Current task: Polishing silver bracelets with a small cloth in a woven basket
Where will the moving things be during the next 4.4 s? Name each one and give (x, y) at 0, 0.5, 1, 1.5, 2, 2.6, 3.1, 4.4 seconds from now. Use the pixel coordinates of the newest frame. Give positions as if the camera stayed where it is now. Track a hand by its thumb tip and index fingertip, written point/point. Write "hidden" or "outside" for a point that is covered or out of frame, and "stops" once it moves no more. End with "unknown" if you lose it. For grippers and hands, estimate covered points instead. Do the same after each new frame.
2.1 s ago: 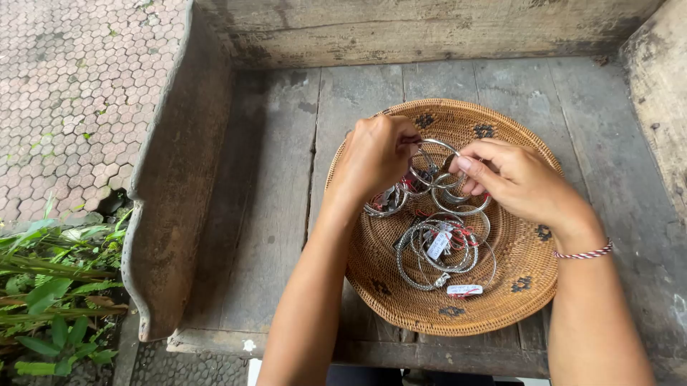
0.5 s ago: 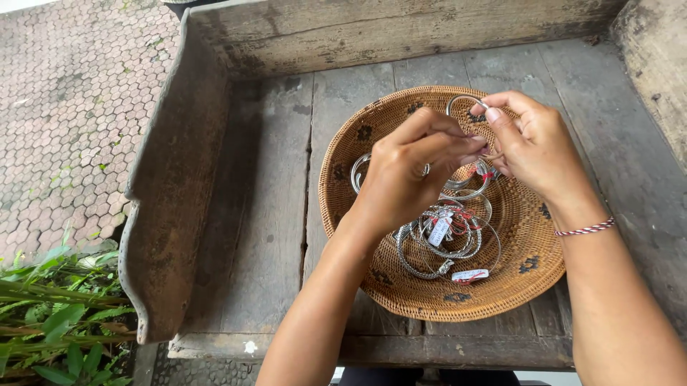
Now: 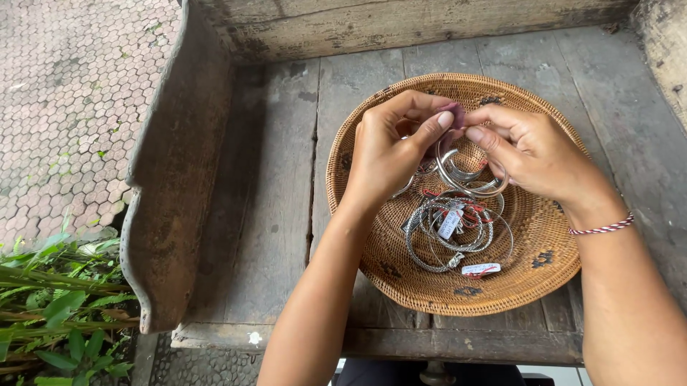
smooth silver bangle: (470, 163) (493, 116) (476, 150) (487, 122) (471, 124) (461, 138) (469, 133) (471, 145)
small purple polishing cloth: (453, 116) (486, 127) (464, 114) (473, 107) (452, 105) (444, 105) (466, 105) (459, 119)
left hand: (453, 116)/(455, 106) (481, 134)/(488, 123) (454, 112)/(467, 98) (480, 142)/(480, 84) (472, 136)/(463, 78) (449, 119)/(446, 84) (454, 115)/(470, 89) (471, 135)/(468, 94)
right hand: (469, 137)/(455, 133) (508, 97)/(496, 102) (478, 120)/(466, 120) (500, 97)/(489, 101) (483, 119)/(465, 97) (461, 181)/(459, 116) (453, 179)/(466, 92) (464, 184)/(461, 123)

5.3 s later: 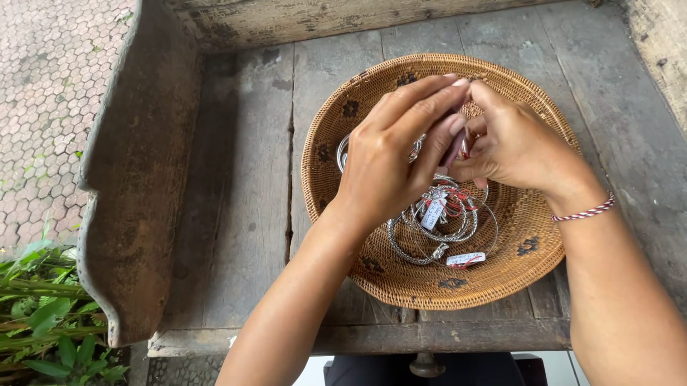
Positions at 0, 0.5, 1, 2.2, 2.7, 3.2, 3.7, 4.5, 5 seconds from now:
smooth silver bangle: (462, 134) (458, 130) (471, 126) (465, 112) (448, 136) (459, 117) (438, 150) (442, 144) (457, 118)
small purple polishing cloth: (453, 142) (450, 105) (463, 105) (460, 124) (438, 91) (449, 120) (425, 127) (429, 136) (447, 143)
left hand: (457, 121)/(464, 85) (444, 111)/(448, 75) (472, 131)/(470, 87) (467, 136)/(453, 130) (429, 101)/(414, 110) (461, 122)/(441, 125) (424, 97)/(405, 110) (429, 104)/(406, 116) (452, 119)/(422, 125)
right hand: (442, 175)/(442, 109) (442, 171)/(455, 111) (440, 160)/(459, 104) (451, 168)/(469, 108) (431, 188)/(431, 95) (439, 179)/(449, 113) (426, 200)/(438, 131) (439, 195)/(442, 126) (445, 169)/(462, 103)

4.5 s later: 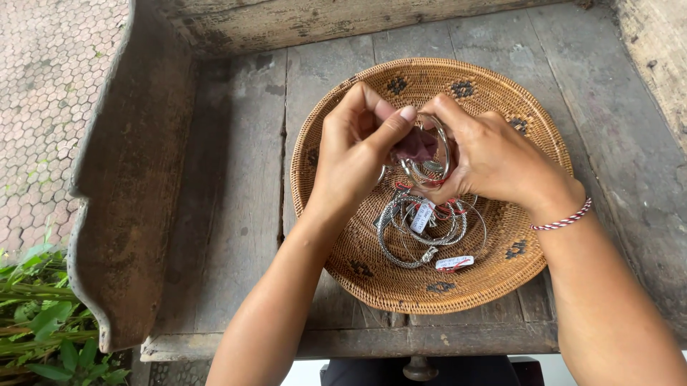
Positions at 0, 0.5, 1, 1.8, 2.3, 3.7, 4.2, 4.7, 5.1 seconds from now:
smooth silver bangle: (428, 149) (442, 123) (420, 155) (419, 155) (427, 136) (433, 92) (434, 101) (425, 118) (421, 136)
small purple polishing cloth: (413, 142) (430, 149) (411, 138) (411, 138) (415, 130) (413, 120) (415, 126) (399, 126) (393, 107)
left hand: (412, 110)/(390, 122) (434, 125)/(405, 131) (411, 105)/(385, 126) (408, 105)/(380, 129) (409, 105)/(390, 127) (405, 106)/(402, 115) (408, 111)/(404, 118) (398, 115)/(390, 119) (395, 117)/(391, 110)
right hand: (428, 199)/(430, 131) (433, 173)/(449, 108) (426, 202)/(423, 122) (420, 197)/(425, 127) (426, 180)/(440, 109) (454, 102)/(450, 81) (459, 101)/(449, 78) (454, 111)/(439, 85) (438, 125)/(422, 99)

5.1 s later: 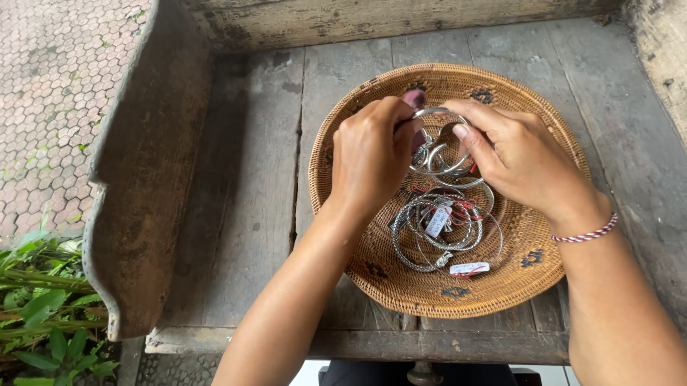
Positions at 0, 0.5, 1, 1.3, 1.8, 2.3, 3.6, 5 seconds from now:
smooth silver bangle: (440, 140) (439, 123) (440, 142) (440, 125) (443, 148) (435, 139) (446, 132) (445, 135)
small purple polishing cloth: (413, 109) (420, 99) (440, 107) (434, 105) (437, 122) (415, 133) (420, 137) (422, 136)
left hand: (415, 120)/(411, 113) (415, 113)/(407, 111) (424, 128)/(422, 125) (418, 116)/(415, 111) (424, 136)/(424, 127) (418, 129)/(403, 136) (424, 127)/(399, 138) (425, 127)/(402, 137)
right hand: (458, 130)/(443, 104) (458, 121)/(455, 107) (451, 139)/(439, 120) (463, 119)/(456, 130) (448, 145)/(442, 155) (458, 124)/(458, 143) (473, 113)/(465, 128) (471, 115)/(464, 133)

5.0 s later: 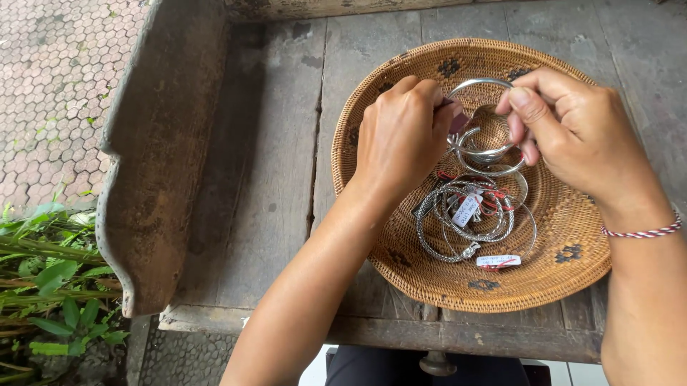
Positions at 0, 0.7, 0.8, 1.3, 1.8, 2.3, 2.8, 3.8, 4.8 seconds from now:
smooth silver bangle: (481, 117) (483, 113) (480, 126) (483, 120) (485, 134) (485, 129) (465, 95) (472, 136) (475, 127)
small purple polishing cloth: (455, 117) (456, 114) (459, 106) (457, 111) (466, 118) (455, 118) (465, 71) (470, 90) (458, 121)
left hand: (459, 107)/(432, 118) (460, 104)/(432, 116) (464, 103)/(441, 111) (464, 106)/(436, 113) (472, 113)/(445, 117) (464, 114)/(447, 122) (446, 86)/(448, 75) (467, 103)/(466, 95) (447, 122)/(434, 128)
right hand: (513, 94)/(502, 114) (514, 93)/(503, 112) (504, 106)/(494, 126) (510, 96)/(502, 116) (504, 110)/(494, 124) (515, 127)/(506, 150) (492, 102)/(491, 118) (470, 142)/(468, 155) (513, 126)/(494, 146)

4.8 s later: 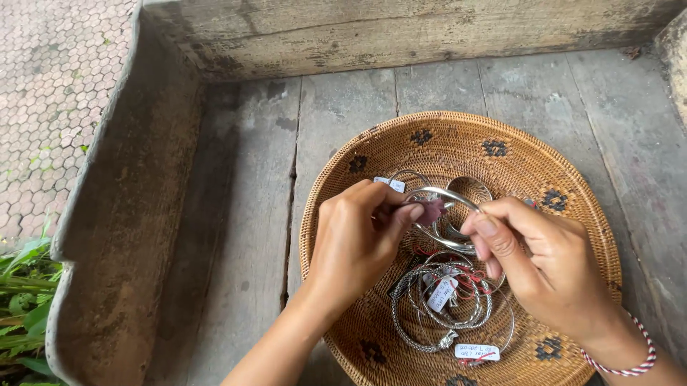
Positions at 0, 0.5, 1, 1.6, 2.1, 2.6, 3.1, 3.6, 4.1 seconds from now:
smooth silver bangle: (445, 219) (441, 223) (442, 233) (431, 224) (436, 231) (433, 227) (434, 227) (434, 230) (437, 224)
small purple polishing cloth: (428, 210) (406, 196) (427, 206) (418, 217) (431, 201) (417, 193) (416, 192) (416, 201) (419, 197)
left hand: (417, 210)/(405, 215) (418, 211)/(407, 192) (417, 217)/(421, 195) (414, 219)/(404, 216) (411, 215)/(406, 211) (413, 211)/(403, 210) (410, 213)/(395, 216) (416, 214)/(404, 212) (416, 209)/(414, 192)
right hand: (482, 224)/(465, 238) (480, 234)/(466, 239) (465, 242)/(463, 237) (468, 239)/(458, 243) (458, 243)/(458, 251) (464, 245)/(459, 255) (465, 248)/(463, 260) (469, 243)/(456, 254) (476, 243)/(464, 250)

